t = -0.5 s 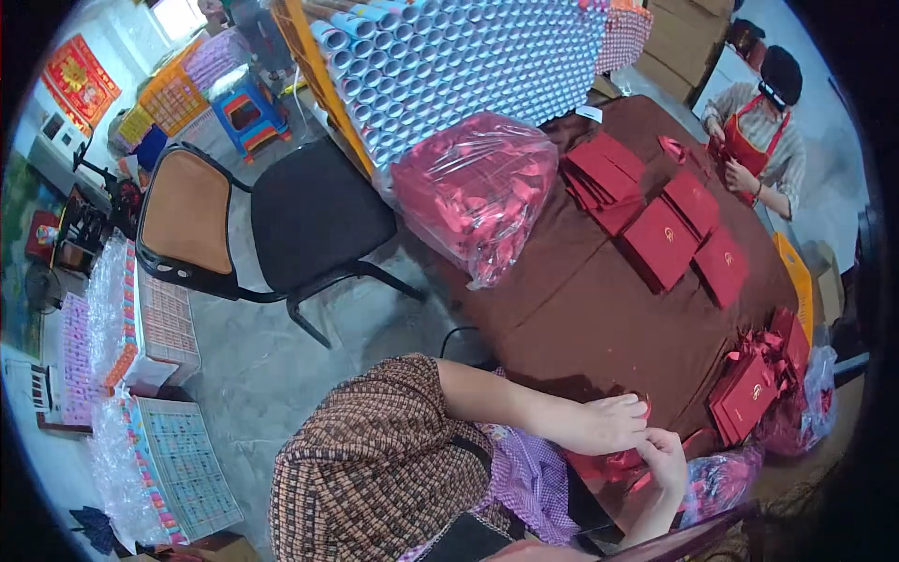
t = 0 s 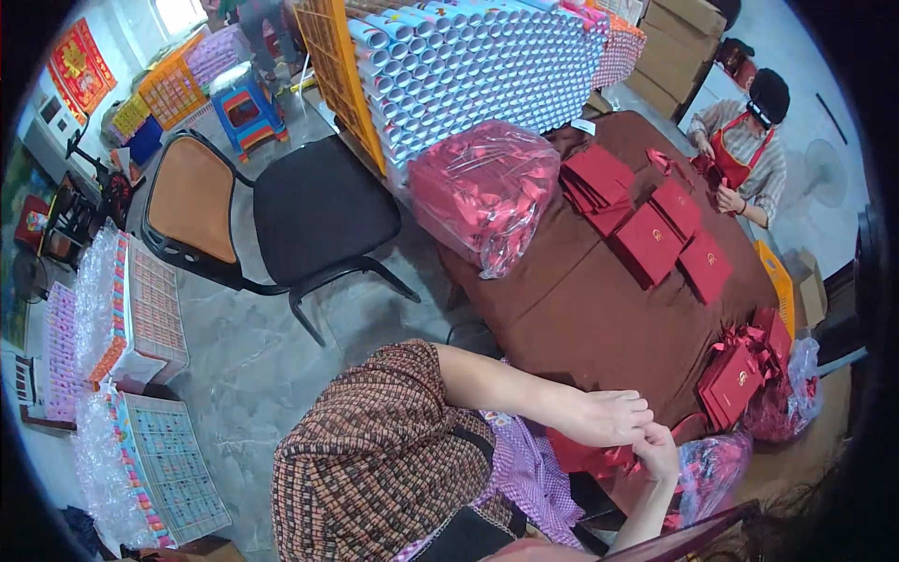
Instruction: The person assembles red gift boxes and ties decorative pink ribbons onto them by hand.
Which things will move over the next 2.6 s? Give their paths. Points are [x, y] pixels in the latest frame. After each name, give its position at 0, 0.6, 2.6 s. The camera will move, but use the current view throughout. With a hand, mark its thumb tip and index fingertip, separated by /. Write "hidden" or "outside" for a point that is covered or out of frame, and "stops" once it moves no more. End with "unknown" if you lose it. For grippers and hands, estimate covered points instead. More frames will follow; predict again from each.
red paper gift bag with ribbon handles: [590, 452] [599, 433] [732, 379]
left hand: [622, 443]/[625, 435] [623, 418]/[629, 416] [685, 344]/[696, 333]
right hand: [629, 441]/[626, 436] [640, 411]/[636, 411] [727, 411]/[735, 383]

